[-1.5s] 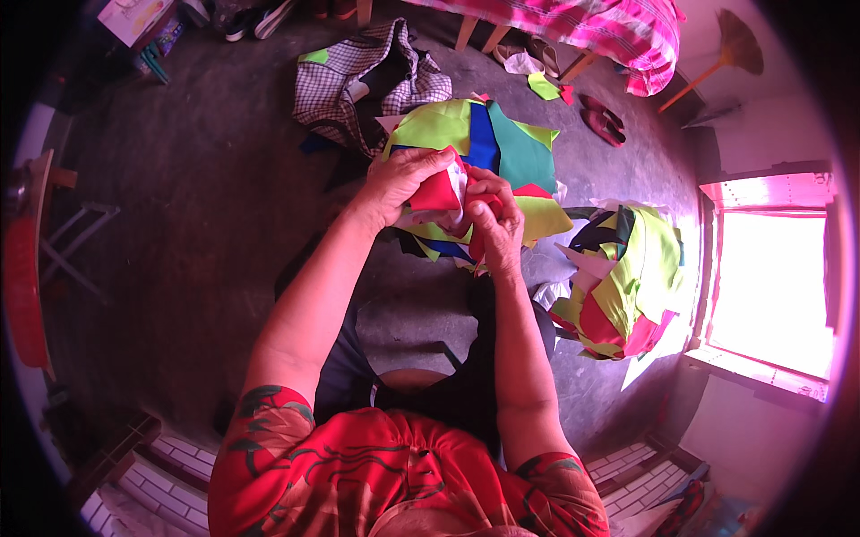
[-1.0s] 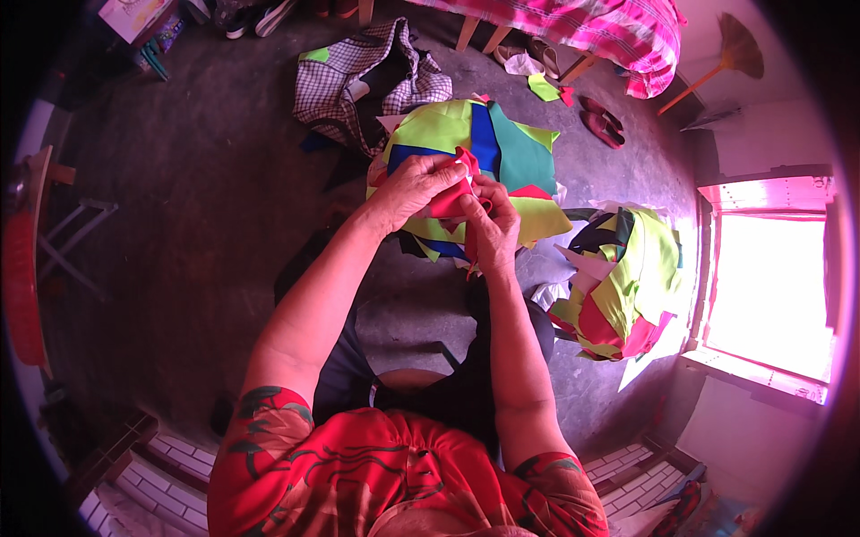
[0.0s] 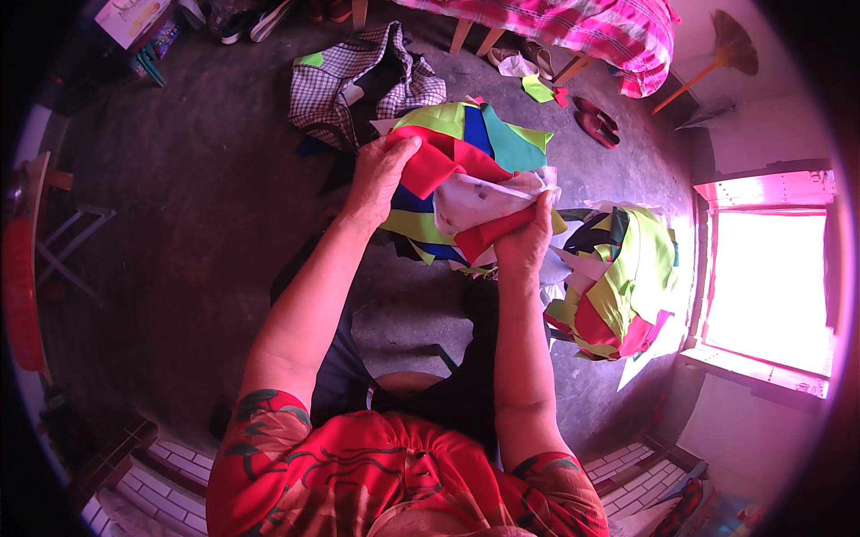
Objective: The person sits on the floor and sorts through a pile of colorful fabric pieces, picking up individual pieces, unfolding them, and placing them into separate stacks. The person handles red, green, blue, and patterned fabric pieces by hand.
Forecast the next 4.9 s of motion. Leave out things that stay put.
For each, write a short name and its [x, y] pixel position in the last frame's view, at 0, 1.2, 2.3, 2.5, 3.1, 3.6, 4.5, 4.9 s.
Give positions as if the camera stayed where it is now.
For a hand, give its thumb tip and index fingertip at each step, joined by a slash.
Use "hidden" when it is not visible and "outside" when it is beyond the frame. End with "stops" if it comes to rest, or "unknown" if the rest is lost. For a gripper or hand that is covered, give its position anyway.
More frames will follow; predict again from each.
long red fabric piece: [433, 164] [431, 217] [421, 206] [419, 203] [394, 182] [322, 160] [349, 147] [385, 161]
white patterned fabric piece: [481, 201] [486, 207] [459, 192] [460, 189] [479, 219] [500, 144] [490, 181] [502, 153]
left hand: [417, 138]/[422, 140] [463, 194]/[469, 169] [446, 165]/[446, 164] [439, 161]/[440, 157] [392, 130]/[394, 128] [275, 105]/[278, 104] [337, 98]/[338, 95] [376, 109]/[389, 102]
right hand: [554, 194]/[529, 177] [535, 186]/[521, 175] [488, 192]/[481, 191] [487, 193]/[486, 194] [490, 197]/[488, 180] [533, 130]/[540, 107] [487, 195]/[497, 187] [396, 225]/[419, 158]

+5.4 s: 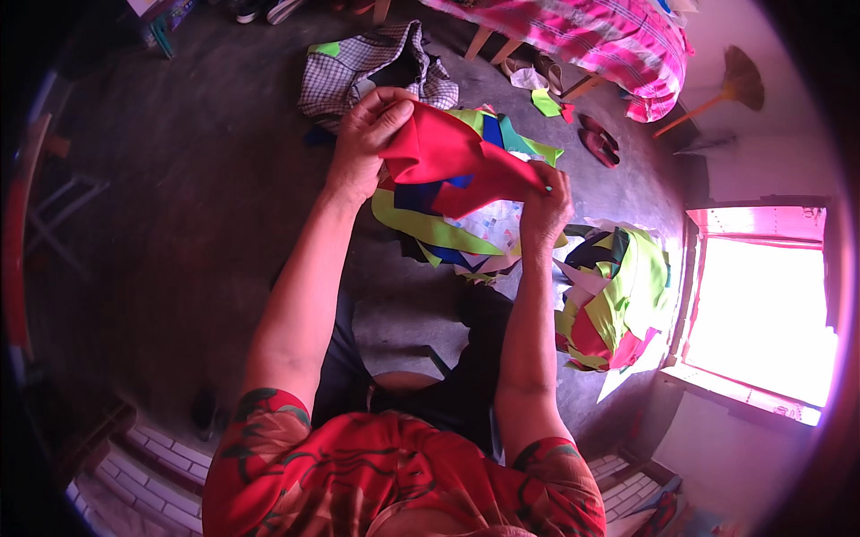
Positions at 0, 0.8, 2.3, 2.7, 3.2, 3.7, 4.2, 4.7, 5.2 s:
long red fabric piece: [454, 158] [531, 178] [477, 197] [474, 199] [465, 198] [469, 192] [476, 200] stops
left hand: [409, 105]/[411, 100] [471, 150]/[467, 140] [436, 246]/[448, 227] [433, 256]/[445, 230] [438, 259]/[448, 235] [439, 261]/[446, 238] [456, 237]/[453, 225] [447, 231]/[444, 231] [450, 234]/[452, 226]
right hand: [534, 188]/[534, 165] [609, 199]/[607, 190] [548, 210]/[550, 198] [543, 198]/[558, 196] [509, 174]/[524, 167] [500, 169]/[518, 139] [500, 255]/[515, 238] [509, 257]/[515, 251] [485, 260]/[500, 249]

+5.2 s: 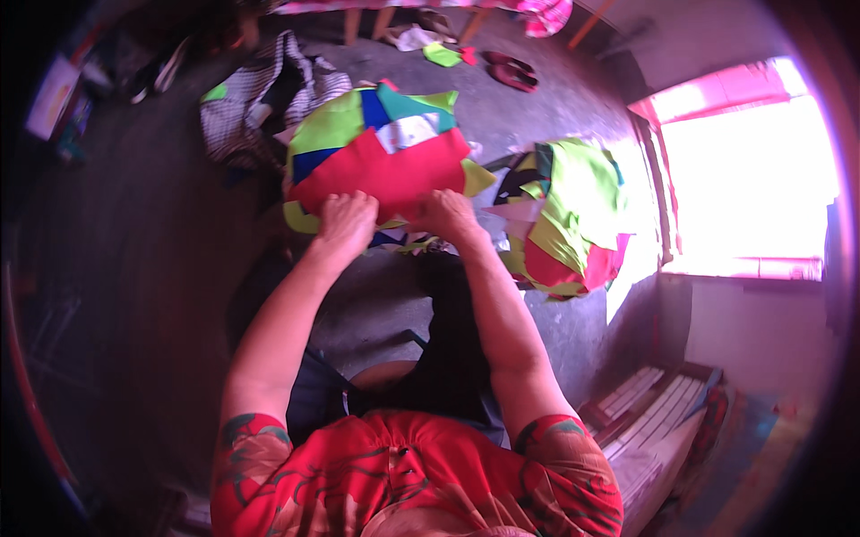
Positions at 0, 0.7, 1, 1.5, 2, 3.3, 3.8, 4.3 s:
large lime green fabric piece: [586, 185] [586, 185] [586, 185] [590, 176] [588, 173] [382, 187] [366, 156] [341, 150]
notched lime green fabric piece: hidden hidden hidden hidden hidden [447, 241] [425, 220] [443, 212]
small lime green fabric piece: hidden hidden hidden hidden hidden [459, 178] [451, 158] [474, 161]
left hand: [366, 218]/[365, 209] [361, 234]/[373, 191] [364, 232]/[375, 189] [363, 231]/[374, 189] [362, 231]/[374, 189] [342, 138]/[384, 153] [356, 156]/[360, 138] [332, 146]/[335, 127]
right hand: [412, 229]/[425, 212] [461, 195]/[471, 174] [546, 196]/[582, 183] [562, 186]/[576, 188] [569, 186]/[580, 191] [465, 174]/[440, 168] [455, 162]/[456, 153] [477, 160]/[468, 148]

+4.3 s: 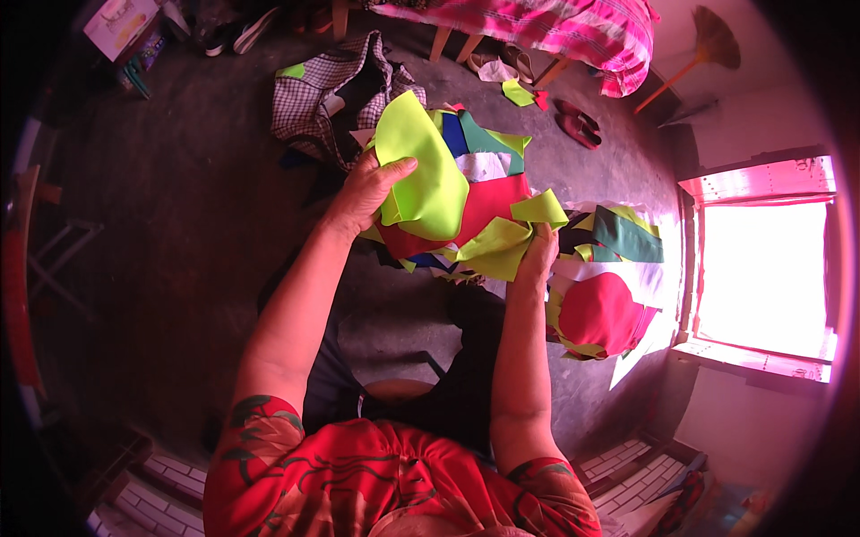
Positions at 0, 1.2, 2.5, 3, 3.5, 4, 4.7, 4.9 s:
large lime green fabric piece: [421, 168] [403, 138] hidden hidden hidden hidden hidden hidden
notched lime green fabric piece: [494, 250] [440, 209] [411, 145] [414, 139] stops
small lime green fabric piece: [537, 209] [492, 205] [493, 165] [471, 228] [462, 224] [439, 222] [430, 179] [442, 177]
left hand: [416, 162]/[422, 144] [450, 236]/[465, 187] [352, 136]/[341, 118] [454, 239]/[450, 202] [449, 227]/[447, 214] [445, 211]/[444, 215] [416, 162]/[423, 150] [429, 178]/[434, 151]
right hand: [541, 209]/[535, 196] [474, 200]/[475, 194] [484, 134]/[495, 129] [511, 198]/[490, 186] [499, 197]/[487, 180] [466, 204]/[474, 180] [461, 201]/[474, 182] [419, 215]/[445, 182]

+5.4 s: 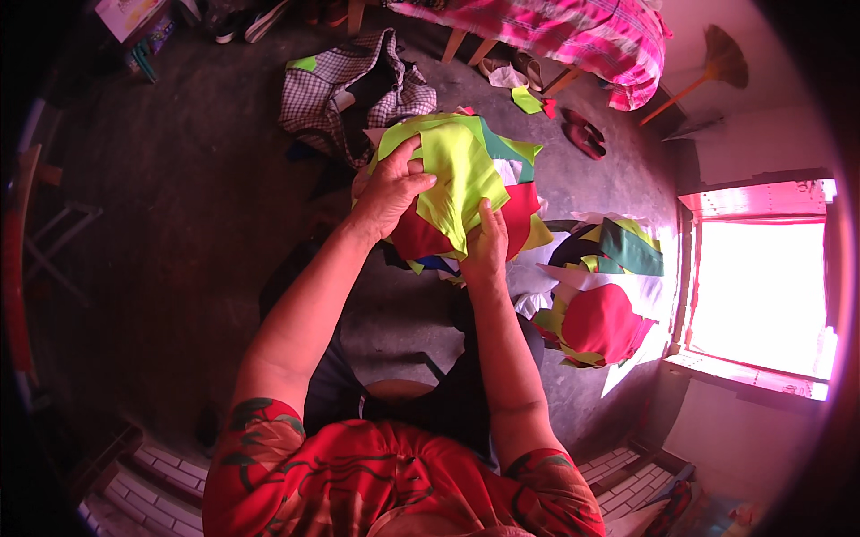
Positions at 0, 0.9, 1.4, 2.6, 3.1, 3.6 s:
small lime green fabric piece: [461, 181] [506, 158] [511, 172] [503, 172] stops
left hand: [436, 177]/[435, 140] [429, 171]/[430, 165] [445, 172]/[446, 169] [444, 181]/[443, 177] stops
right hand: [487, 199]/[476, 182] [519, 167]/[520, 159] [508, 199]/[513, 184] [535, 252]/[549, 226] [571, 344]/[609, 332] [555, 339]/[602, 314]

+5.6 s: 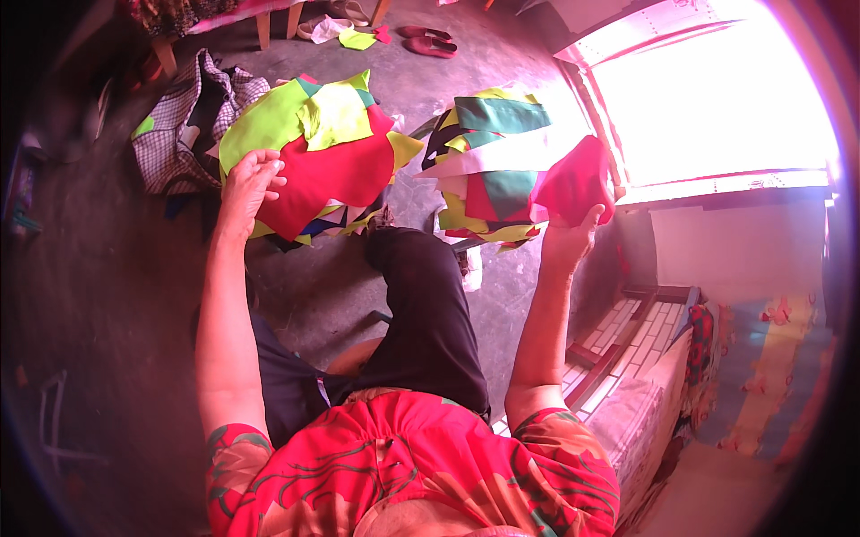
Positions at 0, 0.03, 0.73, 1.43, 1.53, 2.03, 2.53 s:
rounded red fabric piece: [575, 185] [578, 181] [332, 164] [338, 180] [329, 181] stops
left hand: [280, 160]/[282, 157] [281, 161]/[282, 157] [276, 140]/[298, 139] [304, 189]/[302, 166] [295, 186]/[295, 165] [277, 194]/[278, 174] [281, 186]/[272, 167]
right hand: [602, 208]/[583, 186] [605, 205]/[585, 181] [413, 144]/[388, 136] [398, 158]/[426, 135] [383, 162]/[405, 129] [327, 227]/[325, 184] [389, 201]/[395, 155]

